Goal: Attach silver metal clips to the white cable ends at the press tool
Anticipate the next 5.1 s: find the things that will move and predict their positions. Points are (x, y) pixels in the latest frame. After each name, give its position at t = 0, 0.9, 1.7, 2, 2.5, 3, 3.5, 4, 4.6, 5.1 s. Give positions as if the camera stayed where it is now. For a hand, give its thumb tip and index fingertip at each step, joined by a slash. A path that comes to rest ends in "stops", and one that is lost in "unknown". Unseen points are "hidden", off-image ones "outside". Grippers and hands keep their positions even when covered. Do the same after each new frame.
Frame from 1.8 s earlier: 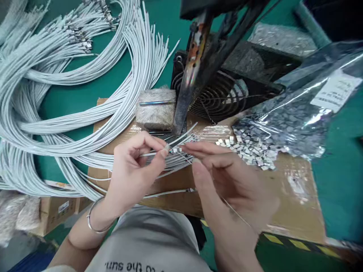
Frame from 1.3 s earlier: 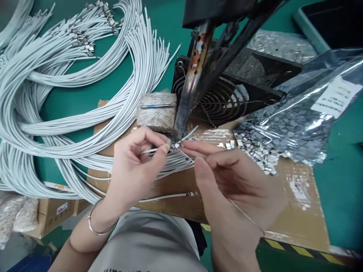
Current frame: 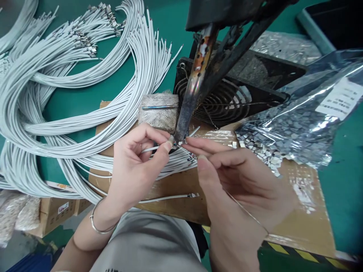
thin solder wire: (229, 196) (230, 196) (230, 196) (230, 196) (230, 196) (229, 195) (228, 197) (231, 200) (230, 202) (233, 203)
right hand: (196, 157)/(200, 169) (197, 155)/(201, 170) (196, 157)/(202, 170) (196, 154)/(200, 169) (193, 158)/(199, 168) (194, 156)/(198, 166) (192, 155)/(195, 165) (194, 153)/(196, 164) (194, 154)/(195, 167) (191, 157)/(194, 163)

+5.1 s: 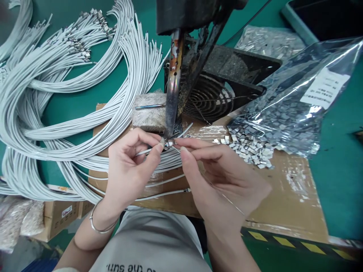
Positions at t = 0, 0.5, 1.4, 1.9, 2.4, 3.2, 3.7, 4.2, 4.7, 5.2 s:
white cable with silver connector: (143, 152) (157, 185) (169, 214) stops
white cable: (160, 183) (157, 187) (154, 191) (172, 202) (170, 190) (171, 185) (165, 189) (166, 183) (160, 183) (159, 184)
thin solder wire: (220, 193) (224, 196) (284, 218) (276, 221) (243, 212) (240, 211) (225, 209) (213, 212) (231, 205) (246, 205)
small silver metal clip: hidden hidden hidden hidden (186, 182) (188, 182) (185, 184) (181, 178) (183, 177) (196, 179)
left hand: (165, 144)/(162, 149) (175, 186)/(172, 190) (131, 187)/(135, 188) (191, 196)/(185, 202) (185, 181)/(181, 194) (188, 182)/(173, 188) (182, 179)/(174, 194) (182, 173)/(175, 181) (178, 178)/(175, 182) (178, 176)/(177, 181)
right hand: (182, 152)/(184, 158) (277, 148)/(255, 157) (231, 167)/(225, 167) (221, 170)/(224, 173) (190, 181)/(185, 182) (189, 184)/(185, 180) (185, 183)/(182, 188) (181, 182)/(174, 179) (188, 180)/(181, 171) (196, 175)/(193, 174)

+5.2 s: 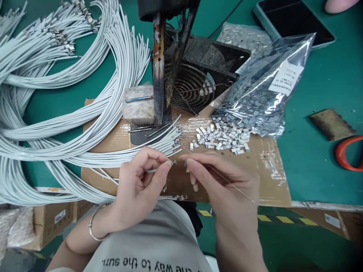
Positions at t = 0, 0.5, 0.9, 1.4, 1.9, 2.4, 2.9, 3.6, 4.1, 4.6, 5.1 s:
white cable: (152, 171) (151, 169) (151, 169) (151, 169) (151, 170) (149, 169) (147, 166) (146, 165) (149, 168) (153, 170) (155, 171)
thin solder wire: (227, 180) (214, 181) (214, 181) (212, 180) (210, 180) (196, 166) (223, 182) (207, 182) (209, 179) (210, 180) (201, 184)
small silver metal clip: (185, 163) (175, 164) (175, 163) (175, 164) (174, 164) (178, 163) (182, 161) (171, 165) stops
left hand: (169, 162)/(168, 168) (168, 159)/(168, 168) (168, 159)/(169, 166) (169, 159)/(167, 166) (172, 165)/(166, 168) (168, 161)/(165, 168) (165, 159)/(163, 164) (163, 158)/(162, 165) (161, 159)/(159, 167) (164, 168)/(161, 171) (167, 160)/(163, 168)
right hand: (185, 160)/(182, 158) (180, 167)/(177, 166) (180, 166)/(177, 166) (178, 167)/(176, 166) (179, 167)/(176, 166) (183, 171)/(175, 163) (185, 159)/(183, 161) (177, 167)/(173, 164) (171, 165)/(171, 163) (173, 163)/(176, 168) (170, 165)/(172, 167)

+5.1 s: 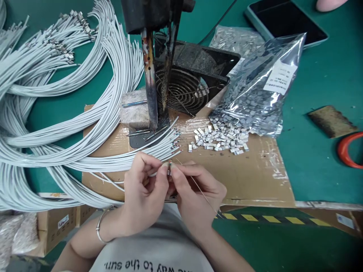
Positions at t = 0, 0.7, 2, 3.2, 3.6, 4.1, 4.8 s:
white cable: (153, 175) (145, 170) (138, 157) (134, 146) stops
thin solder wire: (199, 187) (220, 182) (205, 179) (203, 170) stops
small silver metal clip: (169, 171) (174, 159) (161, 146) (157, 133) stops
left hand: (165, 163)/(161, 171) (159, 162)/(157, 167) (151, 149)/(150, 156) (148, 136)/(148, 143) stops
right hand: (168, 168)/(169, 170) (177, 157)/(177, 155) (183, 154)/(183, 166) (170, 143)/(174, 151) (170, 142)/(173, 152) stops

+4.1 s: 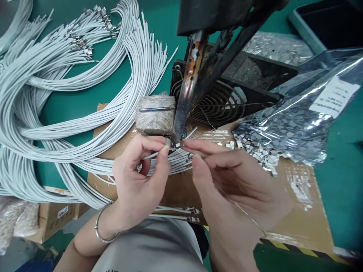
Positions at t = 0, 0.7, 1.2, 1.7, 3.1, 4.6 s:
thin solder wire: (235, 202) (232, 202) (233, 199) (233, 198) (232, 199) (228, 198)

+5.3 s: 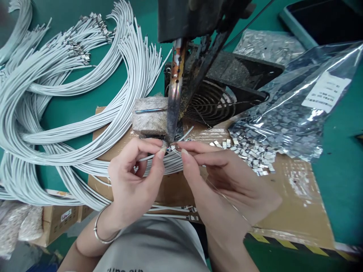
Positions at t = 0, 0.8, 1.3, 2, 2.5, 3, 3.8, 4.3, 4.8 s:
white cable: (146, 158) (146, 157) (146, 157) (146, 156) (145, 156) (147, 158) (156, 193) (160, 216) (163, 200)
thin solder wire: (221, 195) (218, 193) (218, 193) (217, 191) (215, 190) (221, 195) (234, 227) (239, 234) (258, 211)
small silver metal clip: (172, 147) (172, 147) (173, 147) (172, 146) (172, 145) (171, 148) (183, 185) (184, 201) (195, 202)
left hand: (161, 151)/(164, 157) (160, 152)/(162, 156) (161, 151)/(164, 155) (161, 151)/(163, 155) (162, 147)/(162, 153) (162, 152)/(162, 157) (168, 190)/(167, 192) (168, 211)/(172, 214) (152, 203)/(159, 205)
right hand: (183, 155)/(184, 164) (182, 156)/(183, 164) (181, 156)/(184, 164) (181, 155)/(183, 163) (181, 156)/(182, 163) (185, 155)/(187, 165) (195, 183)/(187, 200) (189, 192)/(188, 218) (307, 200)/(213, 190)

